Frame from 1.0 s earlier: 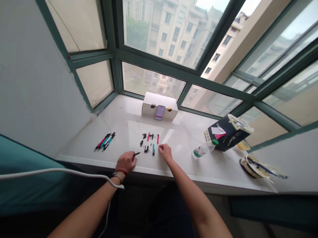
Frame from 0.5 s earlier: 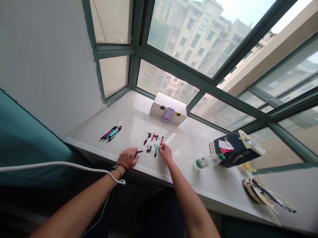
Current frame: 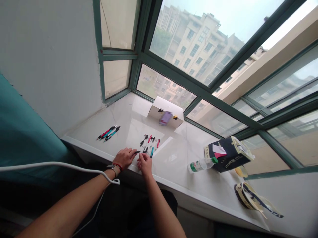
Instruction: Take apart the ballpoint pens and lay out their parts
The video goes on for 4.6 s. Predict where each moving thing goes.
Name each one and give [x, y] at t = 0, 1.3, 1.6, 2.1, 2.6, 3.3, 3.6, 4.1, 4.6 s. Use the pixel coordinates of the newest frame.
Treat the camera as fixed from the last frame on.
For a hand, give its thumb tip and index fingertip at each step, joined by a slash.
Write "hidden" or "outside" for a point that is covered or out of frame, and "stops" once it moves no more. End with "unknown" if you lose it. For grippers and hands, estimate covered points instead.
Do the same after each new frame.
red ballpoint pen: [136, 152] [141, 159] stops
left hand: [136, 155]/[137, 152] [137, 159]/[138, 159] [138, 159]/[136, 160] stops
right hand: [141, 154]/[140, 156] [148, 156]/[146, 164] [147, 157]/[147, 162] [146, 159]/[147, 160] [145, 158]/[147, 158] [146, 158]/[146, 159] [147, 158]/[147, 159] [147, 158]/[147, 160] [146, 161]/[147, 160]

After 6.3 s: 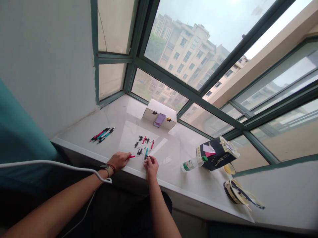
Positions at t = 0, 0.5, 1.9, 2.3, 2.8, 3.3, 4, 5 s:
right hand: [149, 157]/[149, 157] [150, 155]/[150, 156] [137, 155]/[136, 156] [153, 154]/[151, 156] [154, 152]/[151, 156] [136, 159]/[134, 162] [147, 153]/[145, 156] [159, 150]/[158, 151]

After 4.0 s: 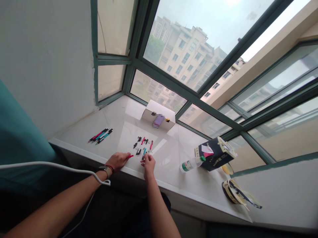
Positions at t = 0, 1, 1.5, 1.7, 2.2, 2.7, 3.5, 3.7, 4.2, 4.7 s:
red ballpoint pen: [130, 156] [129, 156] [129, 156] [129, 156] [129, 156] [129, 156] [130, 160] [130, 159] [140, 155] [131, 156]
right hand: [146, 154]/[144, 156] [158, 150]/[157, 151] [152, 152]/[152, 153] [150, 156]/[150, 156] [145, 156]/[146, 157] [144, 155]/[141, 160] [132, 157]/[132, 163] [133, 157]/[132, 162] [145, 155]/[140, 159] [137, 155]/[135, 160]

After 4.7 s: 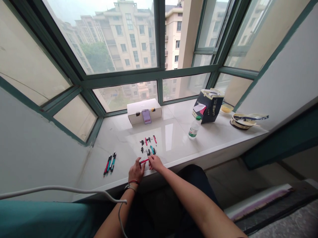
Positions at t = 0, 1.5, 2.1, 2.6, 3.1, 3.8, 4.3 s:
left hand: [144, 164]/[141, 160] [139, 166]/[143, 160] [137, 164]/[139, 158] [138, 164]/[140, 159] [138, 164]/[140, 159] [138, 164]/[140, 159] [142, 164]/[144, 159]
right hand: [148, 156]/[149, 162] [150, 156]/[150, 161] [147, 160]/[147, 162] [156, 154]/[156, 154] [157, 148]/[156, 148] [154, 154]/[153, 158] [150, 155]/[152, 162]

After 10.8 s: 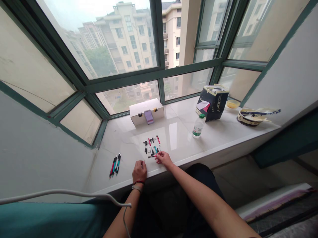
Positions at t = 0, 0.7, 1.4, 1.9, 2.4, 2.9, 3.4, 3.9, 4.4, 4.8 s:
red ballpoint pen: [154, 156] [153, 158] [150, 163] stops
left hand: [144, 162]/[144, 163] [143, 163]/[145, 161] [149, 165]/[150, 166] stops
right hand: [156, 154]/[157, 155] [154, 156]/[155, 157] [156, 157]/[154, 154] [159, 152]/[162, 153] [163, 147]/[162, 147] [163, 147]/[161, 147] [163, 147]/[160, 148] [162, 148]/[161, 148] [162, 149]/[162, 150] [165, 150]/[162, 149]

